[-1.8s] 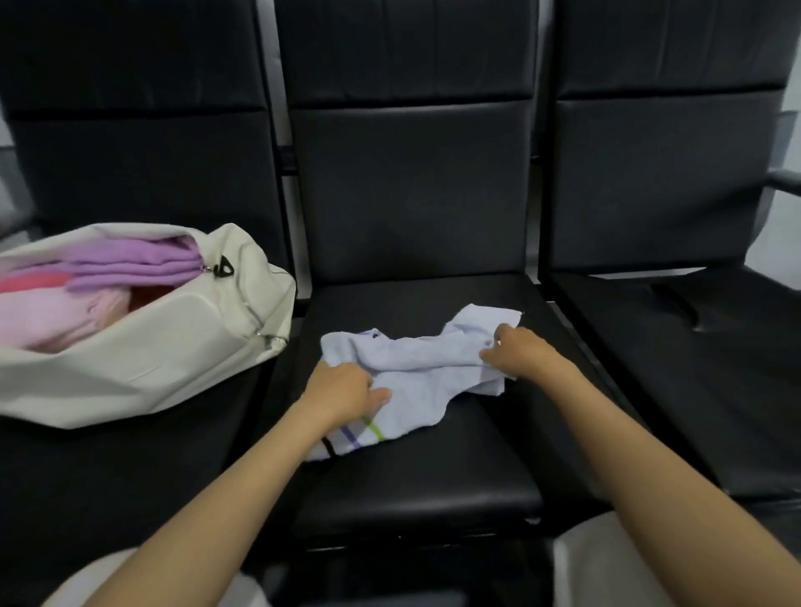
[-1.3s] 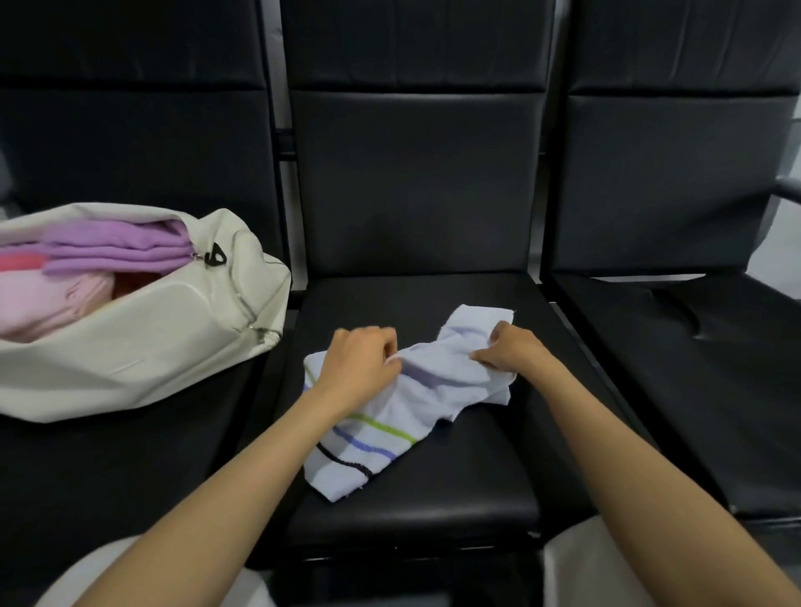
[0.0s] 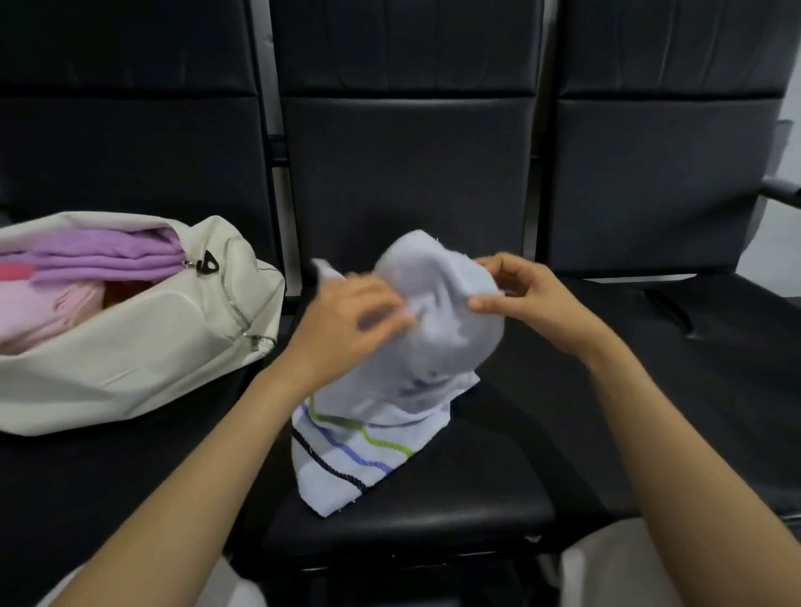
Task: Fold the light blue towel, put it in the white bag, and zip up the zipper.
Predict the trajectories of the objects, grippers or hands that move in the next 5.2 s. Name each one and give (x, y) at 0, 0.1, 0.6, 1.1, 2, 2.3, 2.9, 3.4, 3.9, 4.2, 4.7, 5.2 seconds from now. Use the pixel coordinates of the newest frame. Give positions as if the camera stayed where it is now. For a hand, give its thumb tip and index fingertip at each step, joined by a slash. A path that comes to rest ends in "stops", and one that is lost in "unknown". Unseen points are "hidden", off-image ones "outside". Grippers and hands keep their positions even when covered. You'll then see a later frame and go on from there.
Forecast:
light blue striped towel: (403, 363) (399, 417) (400, 427) (415, 416) (397, 277) (399, 256) (403, 350) (400, 375) (403, 360) (407, 363) (406, 364) (411, 374)
left hand: (409, 309)/(403, 309) (407, 346)/(401, 360) (387, 401)/(383, 383) (384, 409)/(400, 389) (219, 48)/(218, 55) outside/(173, 13) (303, 226)/(293, 217) (335, 370)/(305, 385) (307, 318)/(312, 324) (308, 327)/(312, 342) (339, 336)/(338, 338) (304, 330)/(303, 329)
right hand: (468, 303)/(478, 293) (485, 295)/(486, 318) (440, 404)/(426, 382) (502, 335)/(497, 341) outside/(656, 23) outside (504, 235)/(514, 221) (494, 353)/(523, 339) (517, 318)/(514, 322) (545, 346)/(536, 344) (530, 343)/(526, 344) (540, 318)/(531, 321)

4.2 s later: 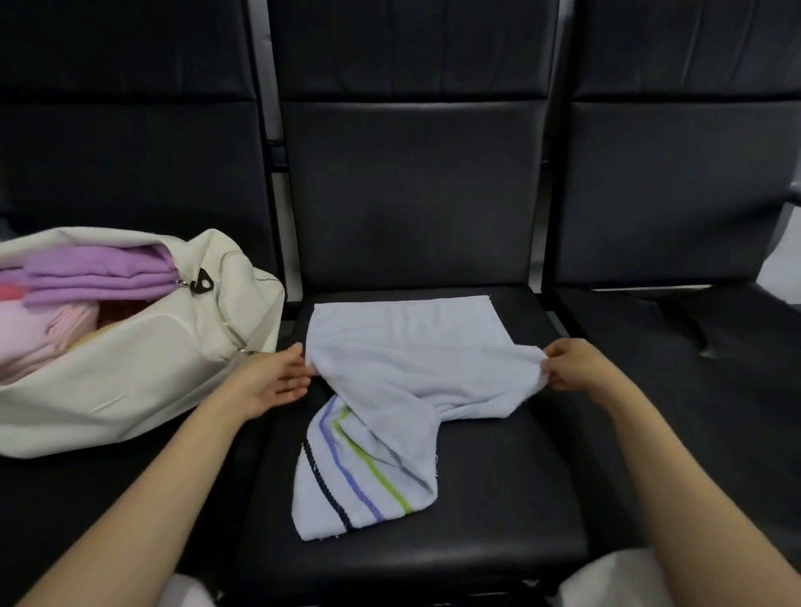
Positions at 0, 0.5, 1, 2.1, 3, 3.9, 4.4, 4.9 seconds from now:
light blue striped towel: (407, 386) (405, 387) (410, 402) (402, 375) (413, 377) (418, 383) (419, 378) (420, 373)
left hand: (306, 348)/(309, 363) (337, 358)/(336, 360) (299, 356)/(299, 355) (312, 399)/(307, 396) (317, 396)/(290, 412) (302, 354)/(291, 333) (337, 457)/(340, 434) (316, 419)/(312, 414)
right hand: (551, 370)/(541, 367) (535, 366)/(531, 367) (546, 344)/(536, 346) (495, 380)/(502, 384) (504, 375)/(523, 385) (538, 329)/(540, 328) (524, 418)/(516, 419) (540, 414)/(543, 414)

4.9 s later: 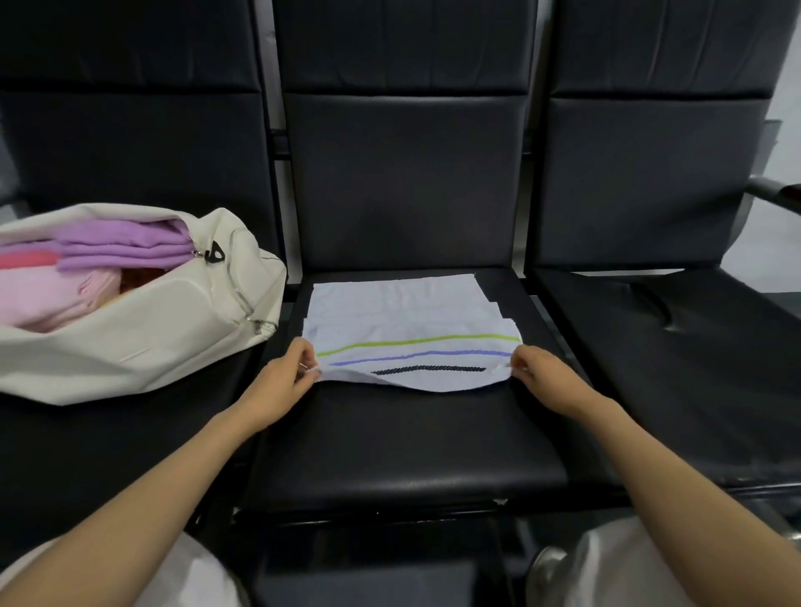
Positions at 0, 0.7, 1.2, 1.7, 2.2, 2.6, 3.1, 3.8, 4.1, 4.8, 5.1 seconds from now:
light blue striped towel: (408, 334) (406, 246) (404, 313) (402, 423) (398, 424) (399, 415) (401, 419) (415, 364) (421, 247) (407, 330) (408, 219)
left hand: (315, 373)/(312, 368) (184, 72)/(196, 60) (132, 67)/(139, 65) (286, 302)/(285, 307) (294, 330)/(291, 336) (311, 309)/(307, 312) (314, 339)/(308, 333) (289, 197)/(290, 208) (263, 143)/(269, 145) (273, 165)/(265, 162) (271, 165)/(259, 157)
right hand: (514, 371)/(516, 371) (624, 86)/(602, 65) (694, 35)/(677, 39) (524, 282)/(518, 289) (466, 326)/(469, 331) (485, 309)/(490, 312) (481, 324)/(479, 322) (557, 210)/(547, 213) (600, 138)/(597, 136) (568, 168)/(570, 170) (552, 166)/(557, 168)

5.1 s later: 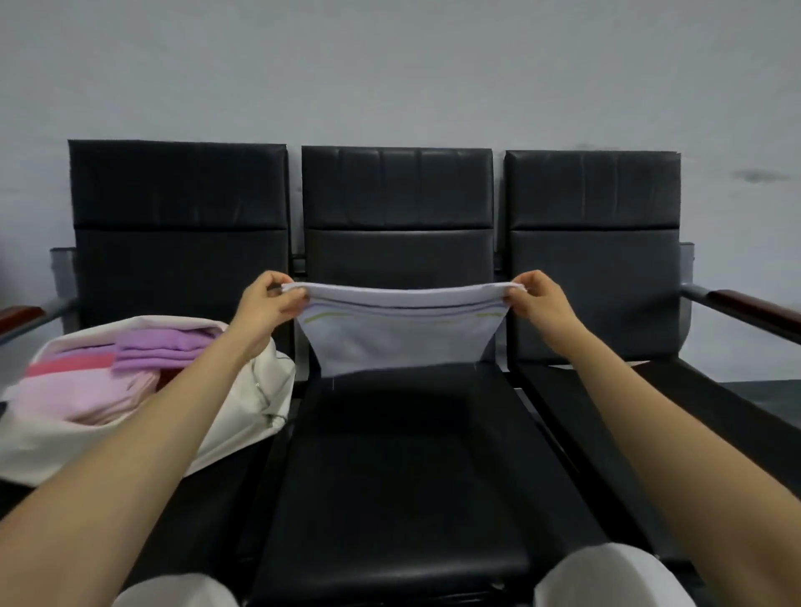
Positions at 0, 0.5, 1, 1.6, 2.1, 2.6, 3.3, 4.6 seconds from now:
light blue striped towel: (404, 328) (406, 466) (403, 446) (401, 448) (398, 449) (397, 445) (423, 450) (418, 450)
left hand: (303, 291)/(296, 286) (301, 445)/(296, 440) (320, 399)/(315, 398) (381, 440)/(375, 420) (312, 440)/(314, 423) (314, 427)/(308, 430) (435, 424)/(441, 402) (406, 446)/(398, 423)
right hand: (508, 289)/(511, 290) (504, 432)/(502, 430) (478, 394)/(477, 394) (404, 437)/(407, 421) (442, 437)/(446, 413) (421, 463)/(417, 431) (464, 428)/(456, 428) (420, 433)/(420, 415)

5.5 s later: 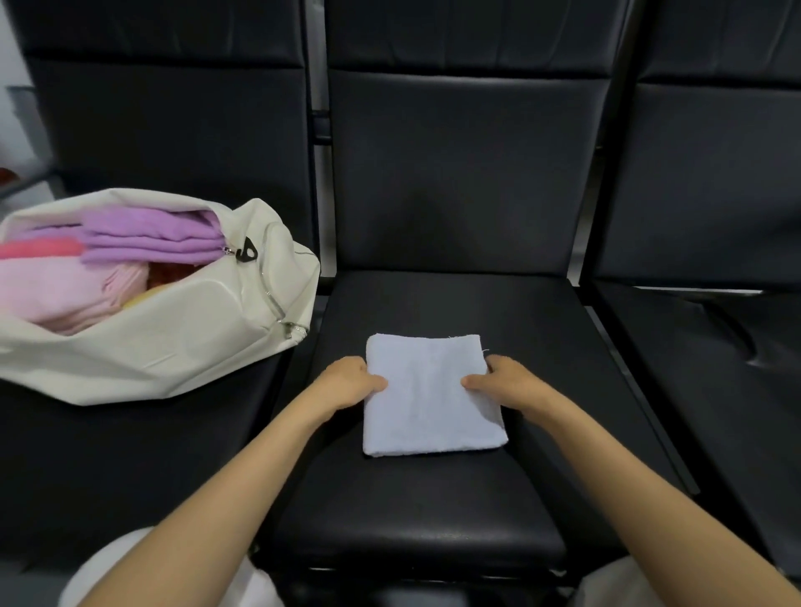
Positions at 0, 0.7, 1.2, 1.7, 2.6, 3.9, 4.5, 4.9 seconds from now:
light blue striped towel: (429, 394) (439, 332) (440, 348) (432, 368) (130, 221) (116, 252) (145, 258) (146, 266)
white zippered bag: (156, 298) (156, 298) (156, 298) (156, 298) (156, 298) (151, 307) (138, 303) (144, 304)
left hand: (385, 385)/(365, 388) (394, 339)/(389, 302) (387, 353)/(378, 330) (390, 371)/(387, 333) (66, 221)/(87, 211) (177, 227)/(166, 256) (206, 230)/(208, 258) (118, 172)/(157, 215)
right hand: (463, 380)/(473, 382) (480, 339)/(484, 296) (483, 344)/(485, 325) (475, 368)/(468, 342) (192, 226)/(179, 200) (209, 249)/(244, 224) (214, 243)/(232, 235) (218, 235)/(232, 210)

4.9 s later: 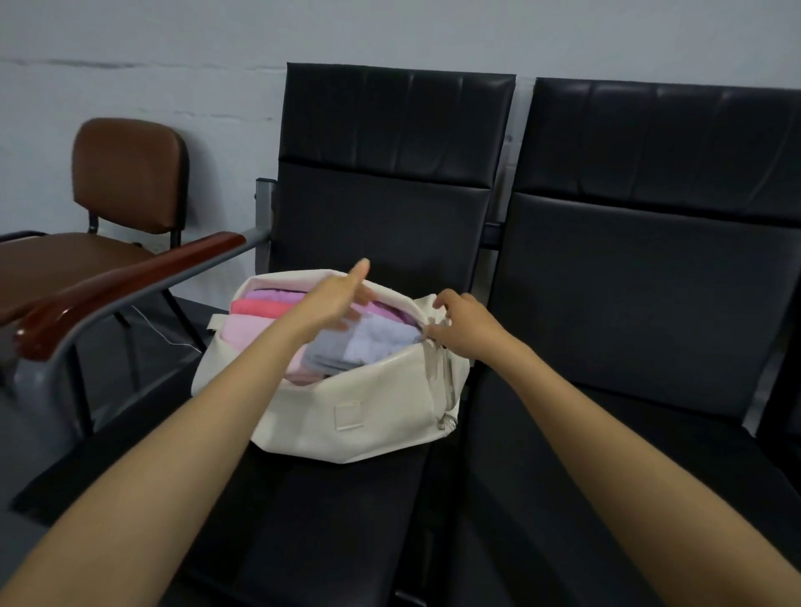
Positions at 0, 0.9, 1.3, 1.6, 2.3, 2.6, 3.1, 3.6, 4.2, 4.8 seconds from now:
light blue striped towel: (363, 344) (365, 346) (372, 350) (359, 346) (348, 315) stops
left hand: (370, 268)/(379, 302) (349, 321)/(346, 303) (346, 333)/(341, 307) (327, 334)/(310, 336) (270, 315)/(262, 315) (312, 316)/(301, 303) (366, 357)/(351, 334) (358, 361)/(347, 326) (458, 346)/(455, 330) (444, 332)/(440, 332)
right hand: (424, 327)/(433, 306) (373, 288)/(375, 276) (400, 287)/(402, 297) (403, 315)/(402, 315) (373, 344)/(384, 336) (397, 321)/(405, 318) (358, 292)/(359, 284) (364, 297)/(360, 302) (462, 338)/(463, 332) (448, 353)/(447, 329)

